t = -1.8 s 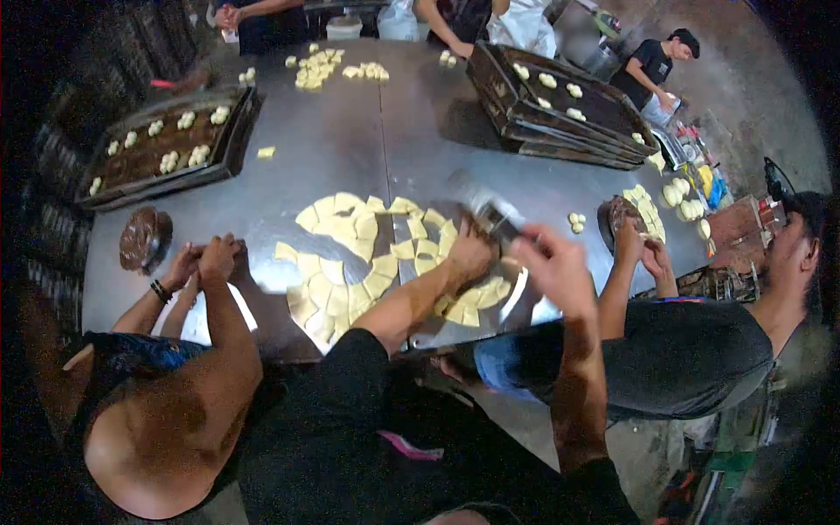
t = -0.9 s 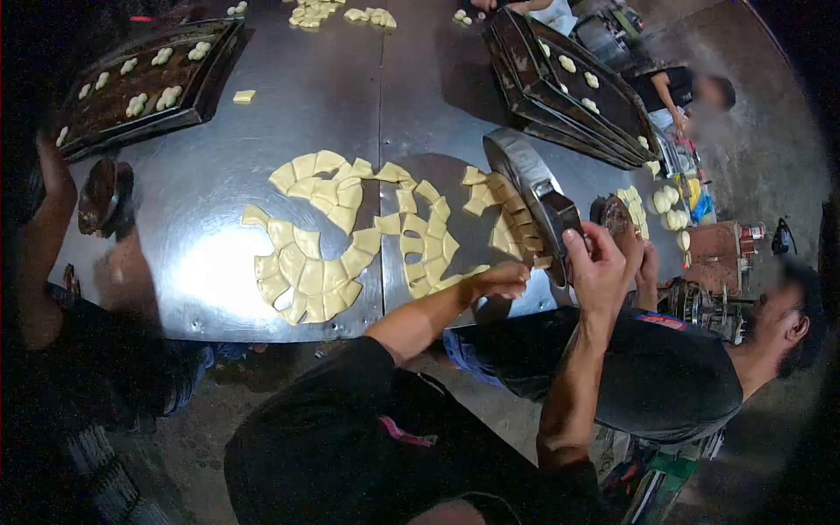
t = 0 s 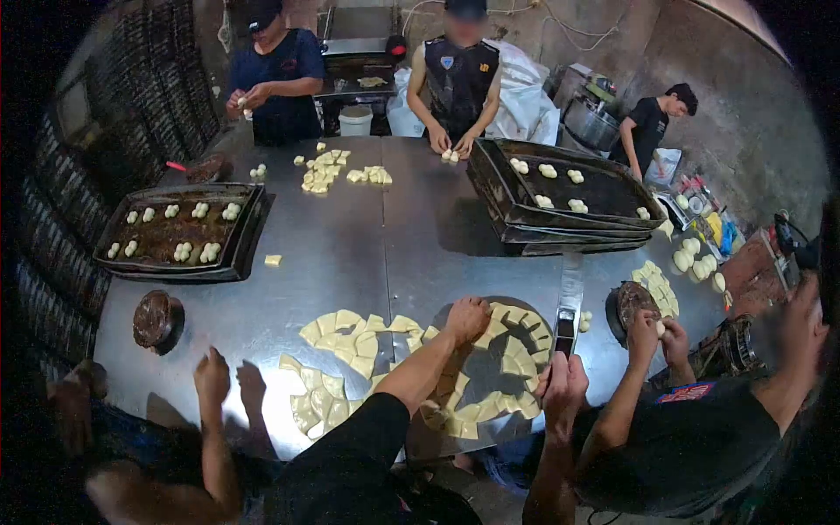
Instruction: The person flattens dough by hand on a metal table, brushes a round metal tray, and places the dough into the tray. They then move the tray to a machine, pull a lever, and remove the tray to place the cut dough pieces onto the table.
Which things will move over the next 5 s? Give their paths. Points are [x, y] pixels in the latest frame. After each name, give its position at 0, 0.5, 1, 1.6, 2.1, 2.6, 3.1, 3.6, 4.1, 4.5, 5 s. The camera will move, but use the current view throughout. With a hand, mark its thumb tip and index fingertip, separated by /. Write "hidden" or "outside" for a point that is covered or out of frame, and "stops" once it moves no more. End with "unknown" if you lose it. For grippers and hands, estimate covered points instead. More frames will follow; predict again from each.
round metal tray with handle: [570, 304] [600, 320] [488, 484] outside [726, 451] [719, 347] [700, 301] [703, 308] [708, 300] stops
batch of cut dough pieces: [496, 367] [503, 346] stops
brush with orange-tipped handle: hidden hidden hidden [730, 287] [730, 287] [730, 287] [730, 287] [738, 282] [705, 284] [711, 295] [711, 317]
left hand: [486, 314]/[483, 308] [455, 292]/[454, 288] [394, 380]/[410, 380] [593, 508]/[586, 512] [716, 425]/[720, 435] [723, 331]/[719, 327] [699, 294]/[694, 291] [705, 309]/[701, 310] [703, 293]/[699, 293] stops
right hand: [558, 352]/[550, 362] [608, 385]/[592, 392] outside outside [746, 475]/[744, 475] [736, 359]/[732, 365] [722, 309]/[721, 312] [738, 282]/[738, 281] [715, 292]/[711, 291] [721, 299]/[718, 302] [723, 302]/[721, 302]

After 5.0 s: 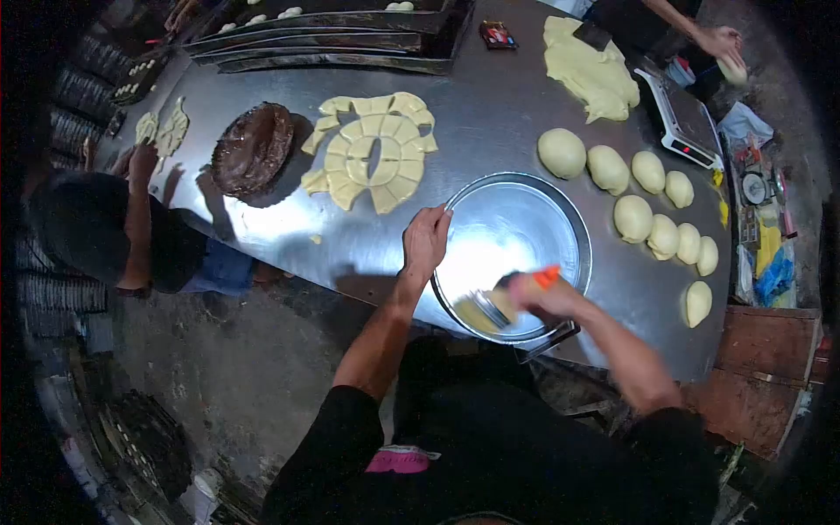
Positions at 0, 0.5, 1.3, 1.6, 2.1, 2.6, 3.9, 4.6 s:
round metal tray with handle: [511, 259] [510, 247] [481, 226] stops
brush with orange-tipped handle: [503, 299] [561, 225] [703, 331] [698, 344] stops
large round portion of pale dough: [697, 303] [697, 303] [697, 303] [701, 274] [627, 314] [638, 303] stops
left hand: [452, 214]/[450, 209] [447, 206]/[444, 202] [472, 179]/[445, 154] [622, 265]/[620, 240] [633, 297]/[624, 272] [664, 322]/[677, 298] [622, 359]/[637, 329] [617, 347]/[621, 324]
right hand: [524, 289]/[525, 284] [554, 238]/[539, 234] [705, 321]/[713, 313] [707, 269]/[710, 265] [653, 308]/[652, 306] [649, 293]/[648, 273] [639, 293]/[643, 275] [631, 272]/[645, 253]

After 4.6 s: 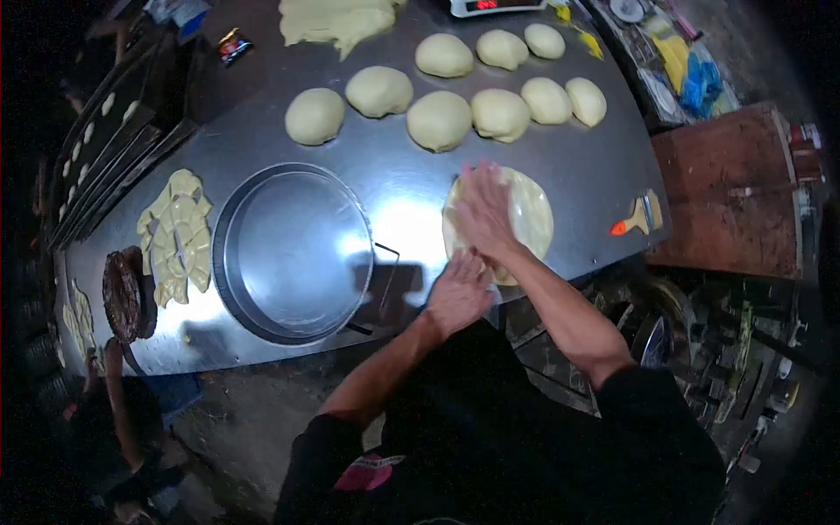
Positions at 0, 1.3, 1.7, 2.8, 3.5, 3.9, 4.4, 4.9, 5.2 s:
round metal tray with handle: [293, 255] [293, 255] [293, 255] [293, 255] [293, 255] [293, 255] [293, 255] [311, 280] [310, 261]
large round portion of pale dough: [499, 224] [490, 215] [521, 250] [520, 219] [431, 243] [223, 319] [277, 292] [291, 288] [291, 263]
left hand: [494, 296]/[489, 264] [481, 286]/[487, 243] [529, 341]/[538, 296] [529, 164]/[531, 146] [413, 219]/[416, 206] [184, 297]/[202, 275] [289, 327]/[265, 293] [288, 299]/[271, 262] [275, 277]/[259, 243]
right hand: [455, 206]/[468, 169] [518, 256]/[514, 228] [481, 198]/[487, 161] [572, 191]/[576, 185] [489, 247]/[480, 228] [254, 273]/[252, 257] [267, 282]/[261, 247] [270, 246]/[274, 222] [286, 233]/[280, 208]

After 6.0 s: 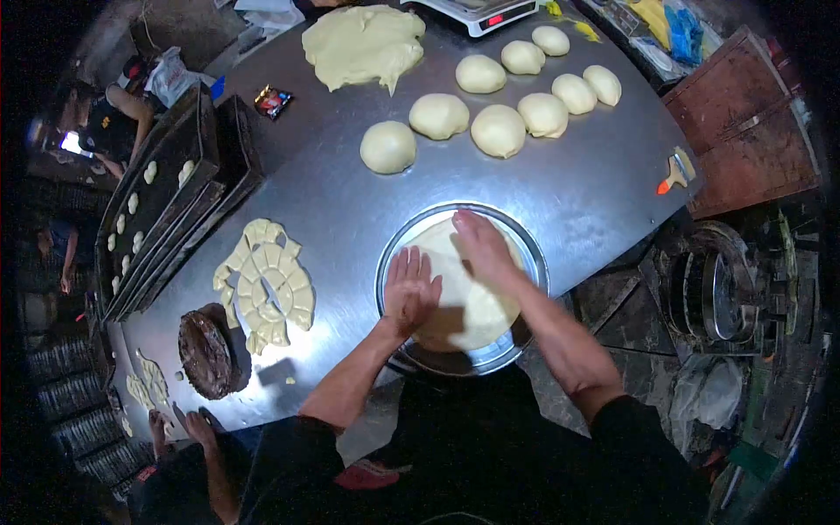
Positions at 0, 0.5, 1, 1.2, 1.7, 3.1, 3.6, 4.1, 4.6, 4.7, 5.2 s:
round metal tray with handle: [462, 289] [452, 280] [448, 282] [448, 290] [465, 281] [435, 324] [434, 318] [433, 302] [433, 298] [443, 320] [449, 299]
large round portion of pale dough: [459, 285] [449, 277] [442, 281] [443, 289] [459, 283] [429, 325] [429, 317] [429, 303] [429, 302] [440, 324] [446, 304]
left hand: [436, 281]/[423, 252] [434, 272]/[424, 238] [439, 272]/[416, 236] [443, 277]/[418, 240] [382, 292]/[370, 274] [429, 298]/[406, 262] [410, 300]/[399, 272] [416, 273]/[405, 240] [412, 288]/[389, 258] [428, 304]/[411, 272] [370, 275]/[368, 257]
right hand: [449, 240]/[453, 216] [430, 254]/[435, 221] [437, 251]/[437, 217] [438, 270]/[445, 230] [395, 307]/[386, 274] [440, 296]/[435, 264] [417, 287]/[422, 252] [431, 262]/[439, 227] [428, 271]/[419, 238] [439, 289]/[441, 253] [409, 286]/[407, 249]

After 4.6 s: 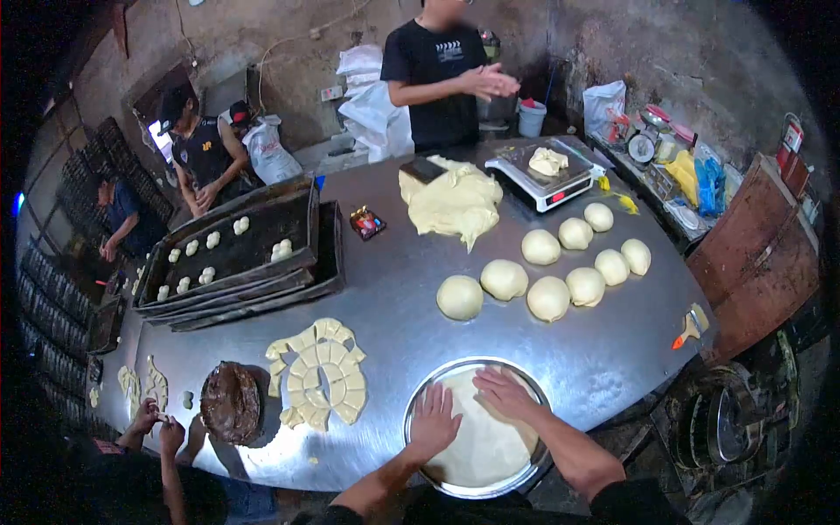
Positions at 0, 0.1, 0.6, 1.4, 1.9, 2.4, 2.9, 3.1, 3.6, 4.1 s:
round metal tray with handle: [476, 428] [481, 446] [488, 432] [499, 431] [500, 426] [504, 432] [495, 437] [499, 434] [500, 428] [508, 412]
large round portion of pale dough: [476, 427] [481, 445] [488, 432] [497, 431] [500, 425] [504, 430] [495, 436] [499, 434] [500, 428] [508, 412]
left hand: [466, 414]/[454, 387] [474, 429]/[467, 402] [432, 397]/[434, 384] [443, 410]/[442, 392] [487, 411]/[479, 386] [508, 407]/[512, 381] [494, 410]/[495, 384] [487, 405]/[479, 380] [504, 405]/[510, 380] [513, 387]/[516, 359]
right hand: [481, 404]/[479, 377] [488, 417]/[494, 391] [462, 412]/[466, 385] [488, 405]/[491, 378] [507, 397]/[514, 373] [510, 408]/[524, 382] [507, 417]/[522, 388] [512, 400]/[523, 379] [518, 397]/[535, 379] [527, 391]/[538, 370]

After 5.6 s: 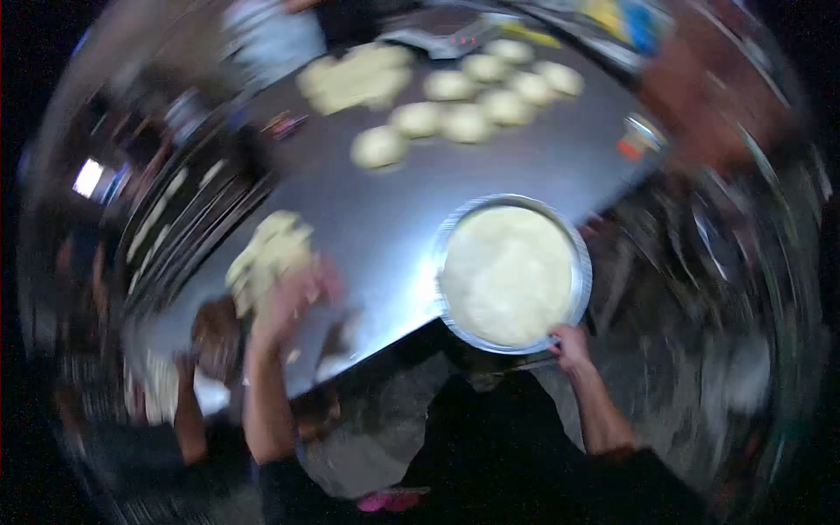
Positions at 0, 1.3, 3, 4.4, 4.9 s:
round metal tray with handle: [512, 274] [628, 288] [659, 207] stops
large round portion of pale dough: [508, 276] [638, 274] hidden hidden hidden
long metal press lever: hidden hidden [722, 216] [716, 218] [719, 235]
left hand: [315, 271]/[329, 270] [619, 262]/[615, 262] [686, 309]/[686, 306] [673, 313]/[673, 311] [676, 305]/[682, 304]
right hand: [552, 329]/[550, 326] [648, 331]/[644, 331] [653, 333]/[659, 333] [659, 314]/[664, 314] [660, 316]/[660, 321]

